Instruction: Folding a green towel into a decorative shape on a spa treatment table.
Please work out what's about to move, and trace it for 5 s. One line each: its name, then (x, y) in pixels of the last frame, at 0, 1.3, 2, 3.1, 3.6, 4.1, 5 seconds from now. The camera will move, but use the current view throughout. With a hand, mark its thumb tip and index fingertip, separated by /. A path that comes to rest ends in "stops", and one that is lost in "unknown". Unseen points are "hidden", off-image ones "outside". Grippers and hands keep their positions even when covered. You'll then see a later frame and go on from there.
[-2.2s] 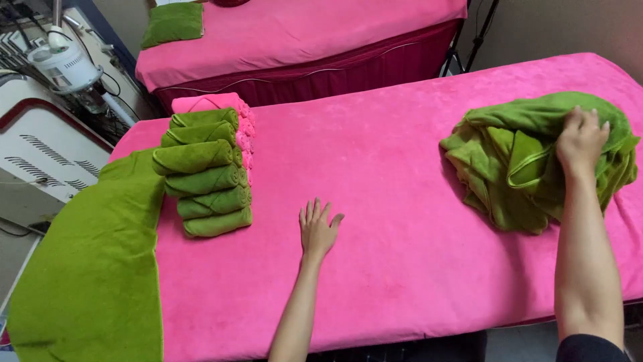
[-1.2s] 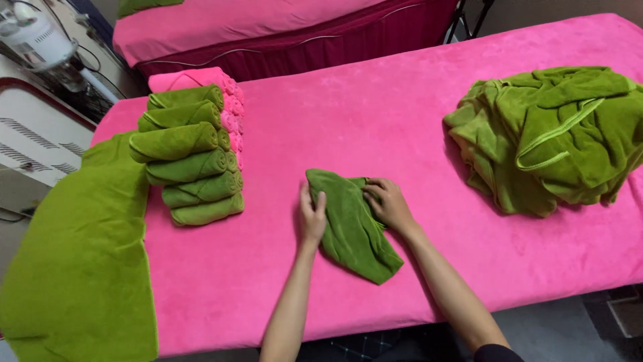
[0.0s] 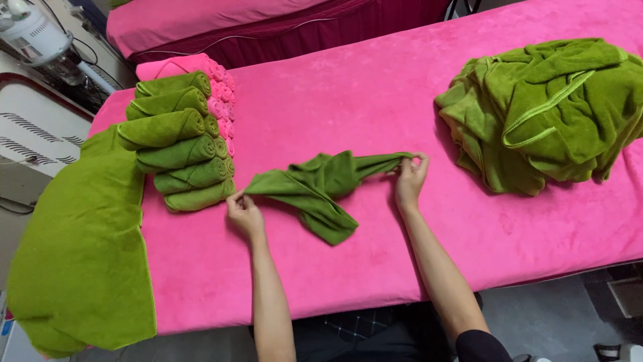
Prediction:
green hand towel: (320, 187) (334, 130) (385, 171) (339, 186) (337, 194) (334, 181) (367, 228)
left hand: (245, 197)/(243, 190) (234, 100)/(220, 100) (330, 185)/(356, 200) (344, 217)/(321, 209) (354, 231)/(344, 214) (366, 232)/(351, 220) (336, 296)/(330, 264)
right hand: (407, 157)/(412, 154) (471, 36)/(457, 54) (522, 5)/outside (412, 218)/(417, 206) (432, 230)/(417, 212) (364, 268)/(380, 229) (474, 292)/(471, 270)

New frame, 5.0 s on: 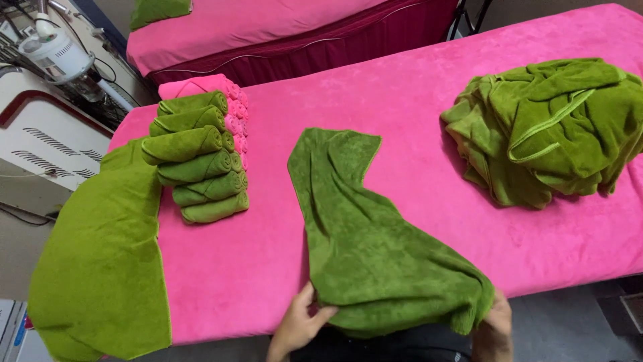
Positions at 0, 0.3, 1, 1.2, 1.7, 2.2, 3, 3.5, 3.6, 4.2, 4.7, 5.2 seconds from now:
green hand towel: (367, 239) (348, 235) (344, 241) (341, 228) (311, 85) (353, 287) (305, 86) (349, 189) (351, 194) (357, 239) (351, 113) (342, 204)
left hand: (336, 307)/(331, 275) (281, 325)/(267, 321) (277, 303)/(275, 302) (281, 269)/(291, 263) (112, 45)/outside outside (61, 80)/(48, 87) (284, 280)/(291, 272) (288, 287)/(291, 284) (273, 285)/(285, 288) (147, 177)/(173, 174) (284, 300)/(290, 299)
right hand: (473, 304)/(470, 282) (470, 273)/(470, 272) (449, 296)/(515, 283) (424, 250)/(415, 243) (513, 1)/(496, 9) (610, 337)/(552, 318) outside (424, 259)/(417, 251) (417, 279)/(415, 269) (447, 254)/(452, 263) (548, 105)/(538, 104) (427, 279)/(421, 269)

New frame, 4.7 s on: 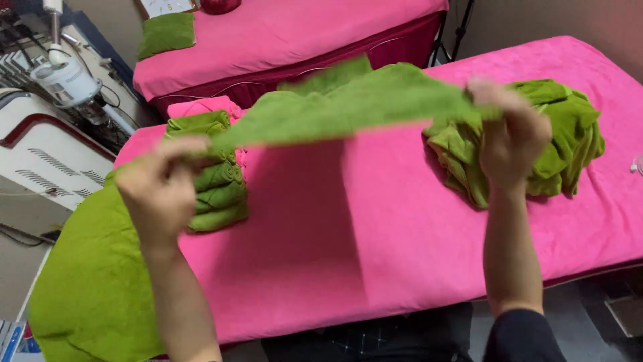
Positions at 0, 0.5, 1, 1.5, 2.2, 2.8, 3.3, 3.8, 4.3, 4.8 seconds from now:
green hand towel: (342, 103) (336, 204) (347, 247) (327, 64) (341, 199) (349, 247) (358, 258) (350, 226) (348, 220) (350, 220)
left hand: (180, 155)/(203, 151) (284, 294)/(289, 293) (272, 234)/(280, 229) (142, 92)/(161, 81) (286, 304)/(290, 305) outside outside (283, 200)/(285, 199) (294, 173)/(294, 174) (299, 175)/(300, 173)
right hand: (489, 97)/(481, 95) (416, 270)/(410, 261) (408, 203)/(411, 198) (495, 20)/(482, 52) (431, 275)/(422, 269) (487, 329)/(471, 337) (510, 360)/(529, 361) (395, 180)/(396, 177) (377, 155)/(379, 154) (374, 157)/(372, 153)

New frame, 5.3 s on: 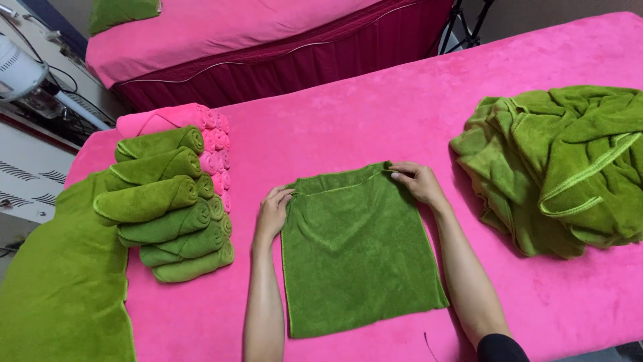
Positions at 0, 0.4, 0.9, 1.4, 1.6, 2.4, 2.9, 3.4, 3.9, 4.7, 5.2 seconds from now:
green hand towel: (358, 251) (359, 254) (360, 241) (371, 264) (386, 299) outside outside outside outside (360, 258) (359, 253)
left hand: (289, 195)/(296, 191) (291, 194)/(291, 190) (268, 192)/(266, 191) (241, 234)/(234, 234) (238, 280)/(228, 277) outside outside outside (250, 273)/(249, 268) (280, 196)/(281, 194) (279, 193)/(279, 190)
right hand: (393, 175)/(389, 167) (393, 175)/(391, 166) (428, 158)/(432, 148) (476, 186)/(490, 172) (516, 216)/(532, 199) (596, 272)/(627, 255) (609, 288)/outside outside (503, 216)/(523, 184) (399, 168)/(400, 163) (398, 164)/(397, 158)

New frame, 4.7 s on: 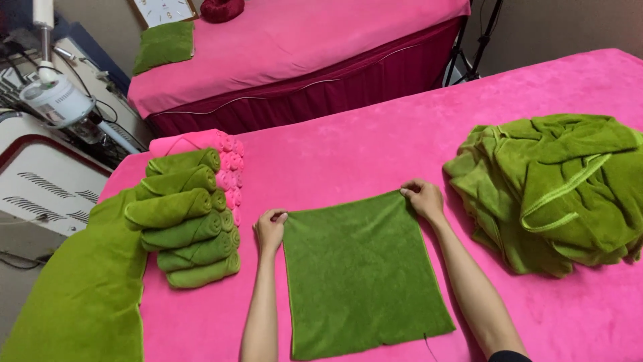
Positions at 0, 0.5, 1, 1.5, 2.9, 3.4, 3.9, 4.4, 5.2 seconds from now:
left hand: (286, 215)/(287, 213) (285, 211)/(286, 209) (351, 233)/(346, 213) (337, 223)/(324, 209) (393, 311)/(386, 276) (394, 346)/(392, 311) (354, 311)/(353, 294) (349, 243)/(343, 222) (329, 228)/(322, 212)
right hand: (401, 191)/(402, 185) (400, 187)/(399, 181) (352, 228)/(349, 213) (364, 213)/(372, 197) (406, 327)/(410, 297) (407, 331)/(403, 316) (372, 344)/(379, 340) (348, 226)/(347, 212) (334, 260)/(335, 240)

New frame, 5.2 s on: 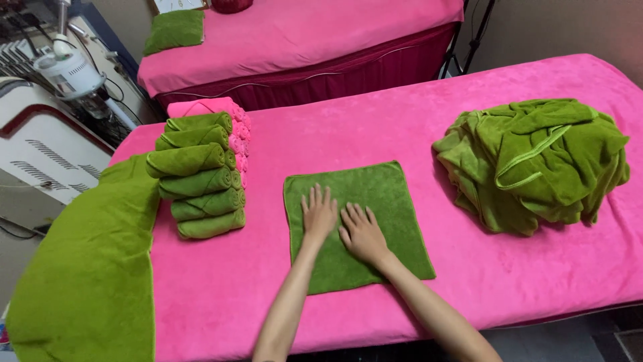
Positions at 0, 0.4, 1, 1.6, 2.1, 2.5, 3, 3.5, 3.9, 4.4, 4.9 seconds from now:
left hand: (335, 201)/(328, 188) (350, 249)/(346, 228) (374, 299)/(386, 278) (393, 258)/(391, 233) (427, 297)/(429, 263) (444, 307)/(449, 272) (447, 307)/(459, 280) (378, 295)/(368, 250) (427, 308)/(417, 264) (352, 237)/(342, 215) (339, 213)/(331, 196)
right hand: (339, 228)/(340, 211) (355, 269)/(357, 242) (404, 271)/(404, 250) (418, 299)/(424, 271) (433, 284)/(433, 269) (345, 305)/(328, 264) (314, 318)/(291, 280) (343, 257)/(339, 218) (380, 236)/(380, 206) (353, 225)/(353, 210) (356, 210)/(360, 194)

